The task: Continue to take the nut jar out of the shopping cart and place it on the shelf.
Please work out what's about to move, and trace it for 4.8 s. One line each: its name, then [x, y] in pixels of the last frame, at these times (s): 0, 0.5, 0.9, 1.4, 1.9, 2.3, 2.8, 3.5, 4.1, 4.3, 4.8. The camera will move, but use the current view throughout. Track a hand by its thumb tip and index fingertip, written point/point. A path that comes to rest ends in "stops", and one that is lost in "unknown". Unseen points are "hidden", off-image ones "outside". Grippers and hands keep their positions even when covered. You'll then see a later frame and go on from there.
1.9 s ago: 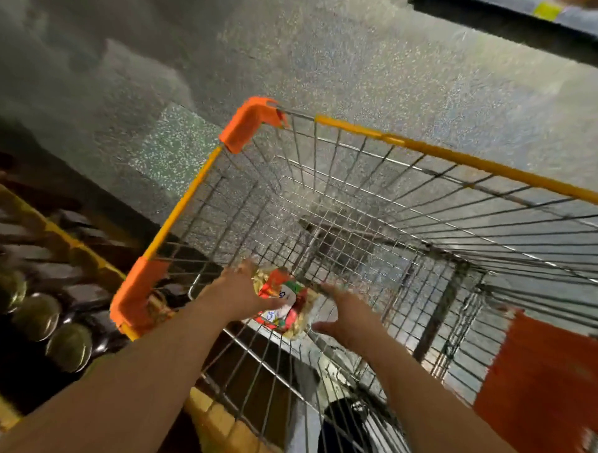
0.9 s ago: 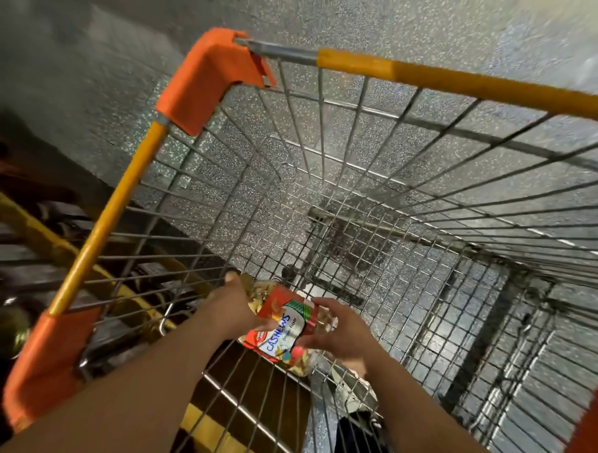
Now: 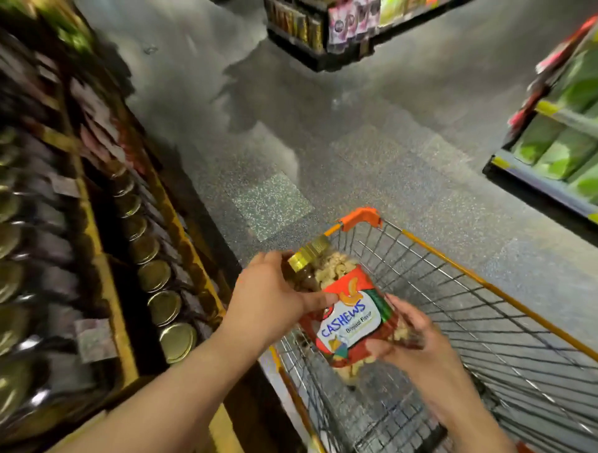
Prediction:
cashew jar with gold lid and red label: [344, 313] [102, 344] outside outside outside outside outside outside outside outside outside
left hand: [339, 300]/[296, 257] outside unknown
right hand: [372, 369]/[378, 301] outside/[35, 410] unknown

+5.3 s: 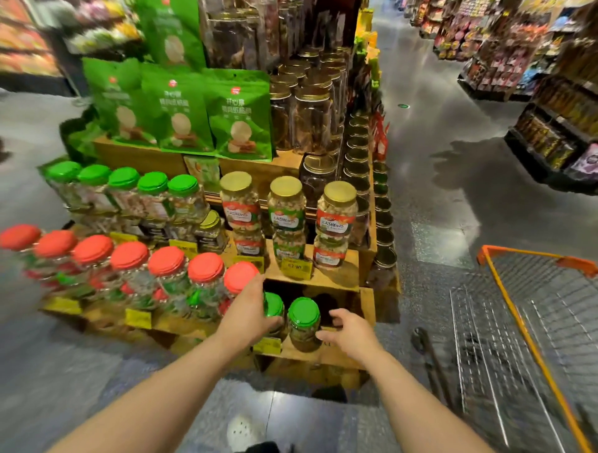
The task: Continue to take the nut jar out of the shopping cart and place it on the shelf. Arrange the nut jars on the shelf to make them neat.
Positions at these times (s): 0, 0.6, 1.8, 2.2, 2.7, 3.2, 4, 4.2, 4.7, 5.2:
left hand: [284, 319]/[267, 274] [233, 331]/[232, 283] [295, 350]/[288, 319] [297, 344]/[289, 313] [296, 346]/[289, 315] [294, 344]/[291, 317] [268, 347]/[267, 326] [257, 342]/[257, 328] [262, 338]/[255, 306] [261, 337]/[255, 307]
right hand: [315, 333]/[330, 311] [266, 340]/[291, 323] [300, 342]/[321, 324] [309, 329]/[319, 316] [305, 335]/[312, 319] [315, 331]/[310, 327] [298, 335]/[301, 324] [278, 330]/[283, 326] [266, 323]/[282, 307] [263, 326]/[280, 308]

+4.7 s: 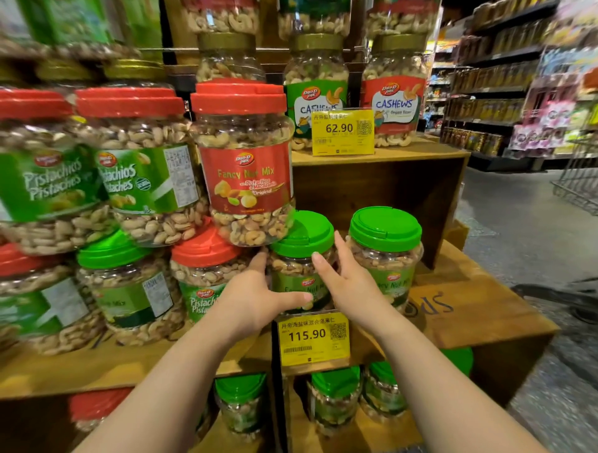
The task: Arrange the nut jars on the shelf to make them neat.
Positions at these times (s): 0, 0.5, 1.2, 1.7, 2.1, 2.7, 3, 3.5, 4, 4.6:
red-lidded pistachio jar: [148, 168] [148, 168] [148, 168] [148, 168] [148, 168] [148, 168] [148, 168] [148, 168] [154, 169] [160, 169]
left hand: [314, 297]/[269, 245] [310, 295]/[270, 250] [270, 311]/[260, 248] [189, 229]/[205, 208] [226, 228]/[206, 159] [149, 291]/[187, 260] [153, 322]/[177, 258] [152, 321]/[171, 255] [100, 230]/[92, 189] [108, 236]/[109, 188]
right hand: [314, 253]/[336, 224] [313, 253]/[329, 230] [325, 249]/[332, 232] [334, 199]/[324, 232] [286, 152]/[278, 158] [260, 249]/[251, 274] [243, 270]/[251, 264] [223, 255]/[248, 256] [155, 202]/[178, 178] [168, 174]/[183, 165]

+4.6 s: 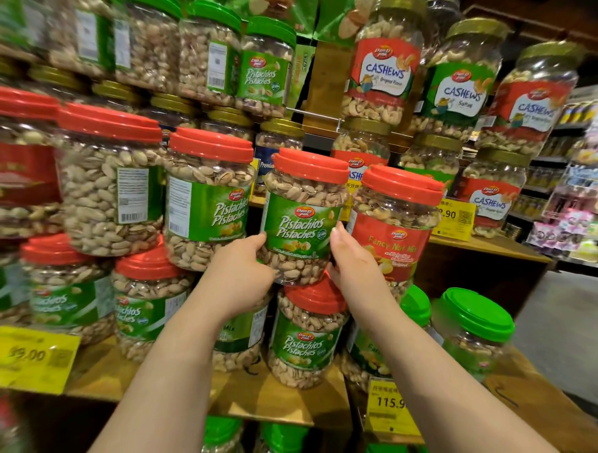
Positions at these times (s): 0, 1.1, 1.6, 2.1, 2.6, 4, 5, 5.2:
green-lidded nut mix jar: [238, 327] [231, 312] [231, 314] stops
red-lidded pistachio jar: [207, 200] [207, 200] [207, 200] [207, 200] [207, 200] [203, 197] [184, 197] [184, 197]
red-lidded pistachio jar: [151, 301] [151, 301] [151, 301] [151, 301] [151, 301] [151, 301] [128, 304] [148, 303]
left hand: [265, 271]/[260, 225] [194, 344]/[207, 295] [175, 357]/[196, 307] [171, 368]/[191, 315] [168, 349]/[161, 291] [181, 255]/[170, 200] [102, 290]/[102, 283] [106, 316]/[103, 277]
right hand: [330, 231]/[326, 221] [238, 343]/[268, 295] [251, 349]/[273, 297] [248, 351]/[273, 297] [258, 329]/[256, 304] [227, 216]/[251, 209] [163, 288]/[165, 287] [164, 287]/[170, 310]

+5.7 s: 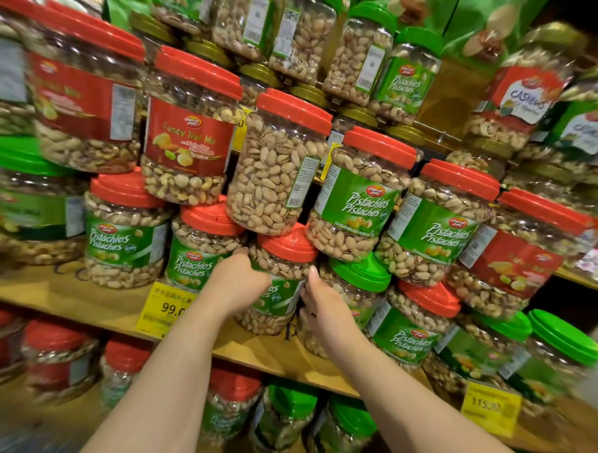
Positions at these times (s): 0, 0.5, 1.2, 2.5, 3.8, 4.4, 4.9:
left hand: [263, 282]/[247, 253] [264, 300]/[255, 269] [276, 216]/[255, 155] [250, 186]/[225, 162] [242, 201]/[237, 172] [239, 209]/[230, 178] [230, 212]/[228, 178]
right hand: [304, 265]/[301, 271] [302, 271]/[304, 270] [315, 188]/[307, 180] [314, 155]/[304, 166] [312, 168]/[296, 169] [313, 179]/[295, 179] [309, 187]/[288, 193]

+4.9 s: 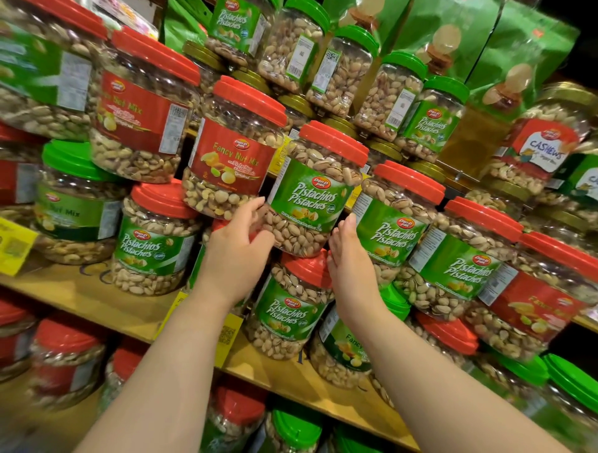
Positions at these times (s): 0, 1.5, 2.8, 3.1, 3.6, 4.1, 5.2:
left hand: [268, 230]/[266, 198] [204, 254]/[203, 235] [219, 243]/[192, 211] [229, 199]/[203, 169] [197, 147]/[181, 132] [179, 122]/[204, 140] [93, 208]/[130, 196]
right hand: [345, 214]/[326, 218] [251, 250]/[256, 259] [277, 244]/[255, 248] [278, 243]/[254, 242] [274, 229]/[248, 216] [237, 162]/[267, 166] [166, 239]/[203, 237]

